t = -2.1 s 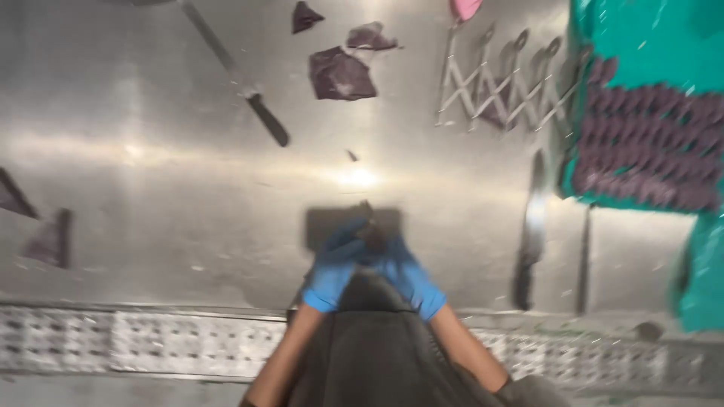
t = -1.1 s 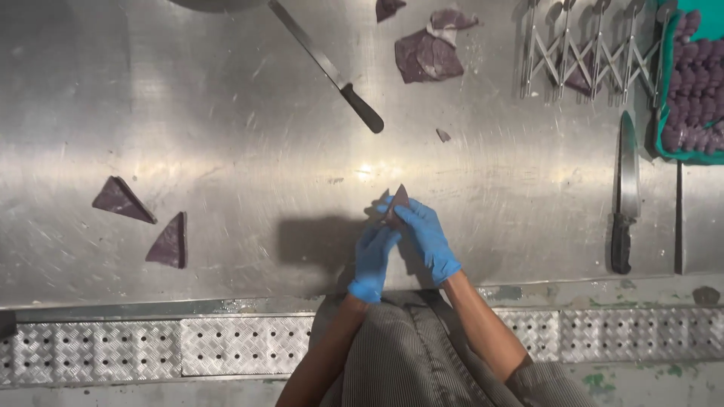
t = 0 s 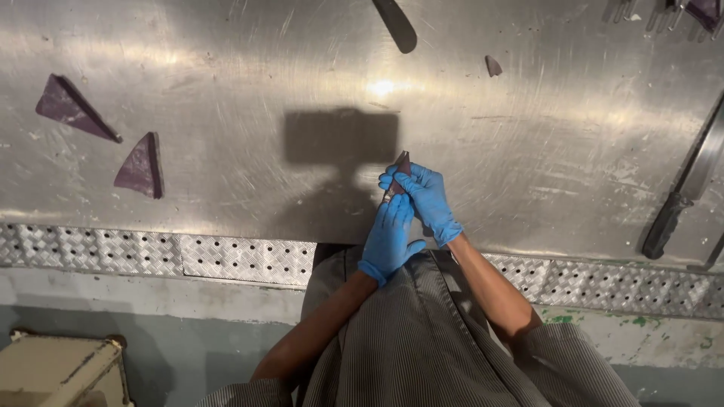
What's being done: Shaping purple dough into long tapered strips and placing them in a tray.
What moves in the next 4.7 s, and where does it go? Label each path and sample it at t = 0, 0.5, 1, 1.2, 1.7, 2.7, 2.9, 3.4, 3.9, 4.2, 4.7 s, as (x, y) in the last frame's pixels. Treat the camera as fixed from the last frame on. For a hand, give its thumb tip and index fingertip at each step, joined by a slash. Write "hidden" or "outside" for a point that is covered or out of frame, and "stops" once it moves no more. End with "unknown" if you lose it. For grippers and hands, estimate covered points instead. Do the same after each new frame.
purple dough triangle: (398, 179) (393, 137) (393, 120) (393, 128) (391, 163) (384, 165) (385, 163) (384, 155) stops
left hand: (424, 245)/(409, 202) (429, 242)/(413, 197) (431, 239)/(415, 195) (431, 244)/(416, 200) (381, 211)/(379, 194) (376, 200)/(372, 188) (378, 207)/(379, 197) (384, 194)/(374, 191) (382, 198)/(381, 192) (383, 194)/(382, 186) (385, 186)/(382, 172)
right hand: (398, 174)/(390, 169) (382, 80)/(375, 87) (378, 22)/(371, 32) (378, 23)/(371, 33) (408, 200)/(408, 175) (403, 203)/(403, 193) (399, 210)/(399, 197) (393, 200)/(403, 193) (392, 206)/(395, 196) (393, 197)/(391, 187) (391, 186)/(388, 173)

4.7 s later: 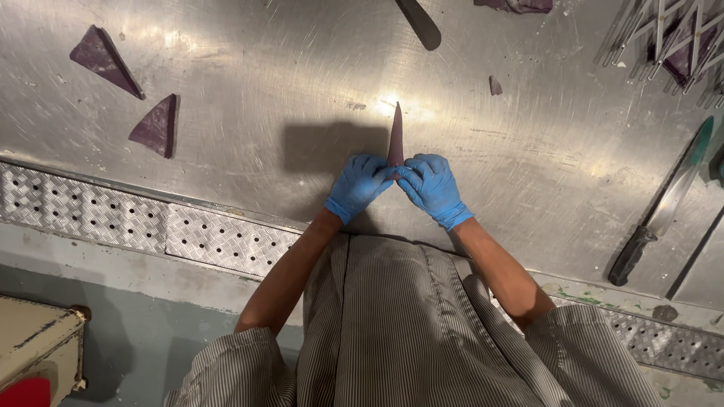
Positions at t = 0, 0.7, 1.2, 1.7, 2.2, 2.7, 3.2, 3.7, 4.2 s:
purple dough triangle: (396, 149) (396, 135) (432, 139) (465, 140) (519, 133) outside outside outside hidden
left hand: (393, 181)/(393, 167) (399, 170)/(406, 150) (396, 145)/(403, 136) (420, 156)/(432, 134) (433, 145)/(449, 119) (554, 145)/(569, 126) outside (701, 80)/(670, 61) (456, 121)/(442, 105)
right hand: (399, 181)/(399, 167) (398, 173)/(402, 156) (415, 153)/(414, 116) (433, 156)/(443, 111) (454, 146)/(473, 102) (570, 151)/(599, 115) outside outside outside

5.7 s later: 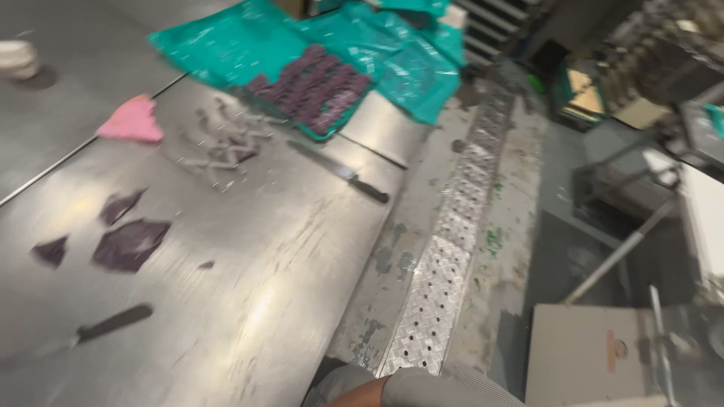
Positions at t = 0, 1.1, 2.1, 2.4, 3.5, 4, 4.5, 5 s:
left hand: outside/(231, 391) outside outside outside outside outside outside outside

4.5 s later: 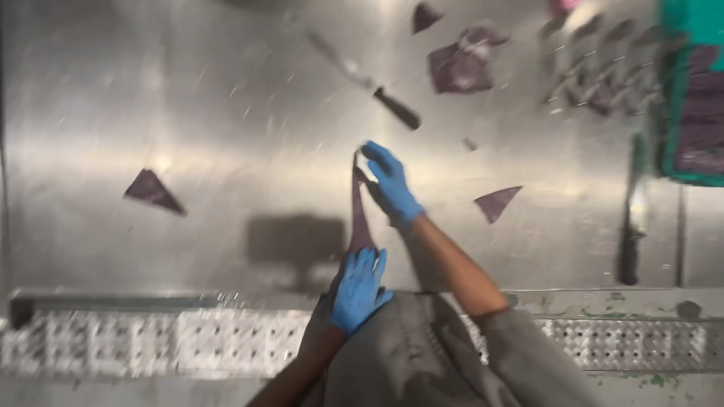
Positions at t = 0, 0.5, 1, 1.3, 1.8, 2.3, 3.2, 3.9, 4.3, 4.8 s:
purple dough triangle: (360, 220) (346, 233) (338, 240) (336, 241) (338, 244) (337, 240) (338, 236) (337, 231) (331, 230) (338, 233)
left hand: (389, 293)/(381, 252) (330, 274)/(335, 261) (335, 269)/(333, 265) (342, 264)/(337, 249) (342, 279)/(335, 276) (341, 266)/(334, 254) (347, 266)/(343, 257) (351, 257)/(343, 245) (347, 253)/(343, 235) (337, 232)/(340, 224)
right hand: (362, 168)/(364, 151) (372, 271)/(367, 258) (358, 268)/(356, 259) (355, 265)/(355, 258) (357, 277)/(359, 265) (353, 266)/(356, 253) (353, 266)/(350, 253) (351, 257)/(349, 240) (348, 252)/(346, 237) (349, 239)/(350, 207)

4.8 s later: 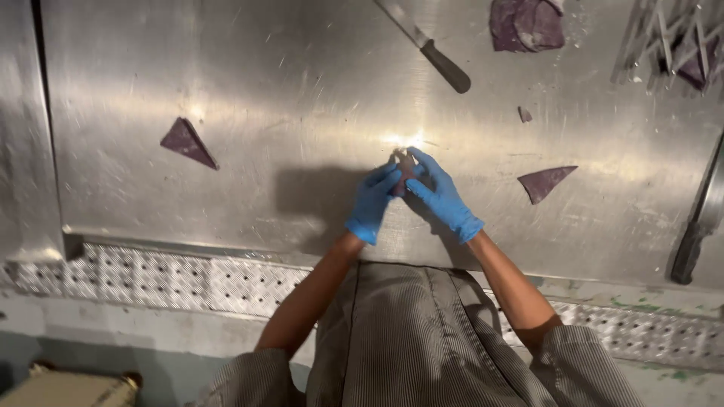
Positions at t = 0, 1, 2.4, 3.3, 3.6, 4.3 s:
purple dough triangle: (403, 173) outside outside outside outside hidden
purple dough triangle: (543, 182) (543, 182) (543, 182) (501, 175) (532, 183) (458, 186)
left hand: (395, 175)/(399, 167) (662, 245)/(671, 243) outside/(699, 88) (497, 190)/(487, 179) (527, 193)/(516, 178) (473, 234)/(449, 207)
right hand: (409, 183)/(413, 148) (657, 241)/(672, 203) outside outside (544, 197)/(528, 194) (454, 182)/(446, 180)

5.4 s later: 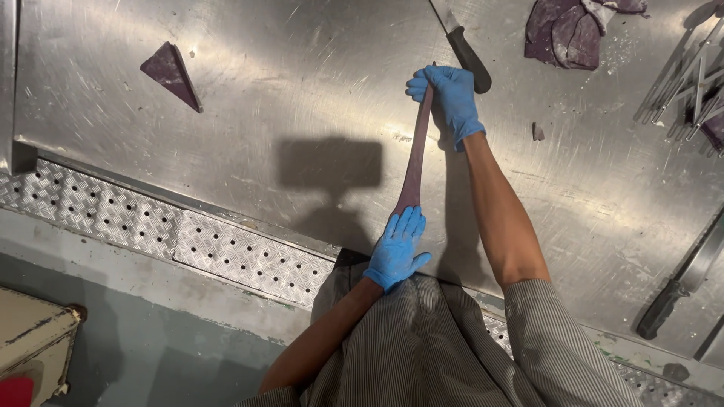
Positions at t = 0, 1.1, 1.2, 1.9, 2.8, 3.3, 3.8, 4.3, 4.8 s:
purple dough triangle: (416, 158) (411, 188) (410, 188) (410, 186) (413, 182) (415, 180) (418, 181) (421, 183) (447, 196)
left hand: (429, 255)/(420, 215) (386, 225)/(386, 222) (387, 220)/(384, 219) (398, 222)/(393, 213) (402, 215)/(395, 210) (405, 210)/(404, 194) (409, 210)/(411, 189) (411, 186)/(413, 174) (430, 202)/(438, 188)
right hand: (427, 66)/(418, 73) (418, 227)/(420, 220) (417, 222)/(419, 216) (409, 228)/(416, 216) (410, 217)/(412, 206) (411, 210)/(416, 195) (414, 207)/(419, 189) (421, 200)/(442, 162) (445, 207)/(454, 170)

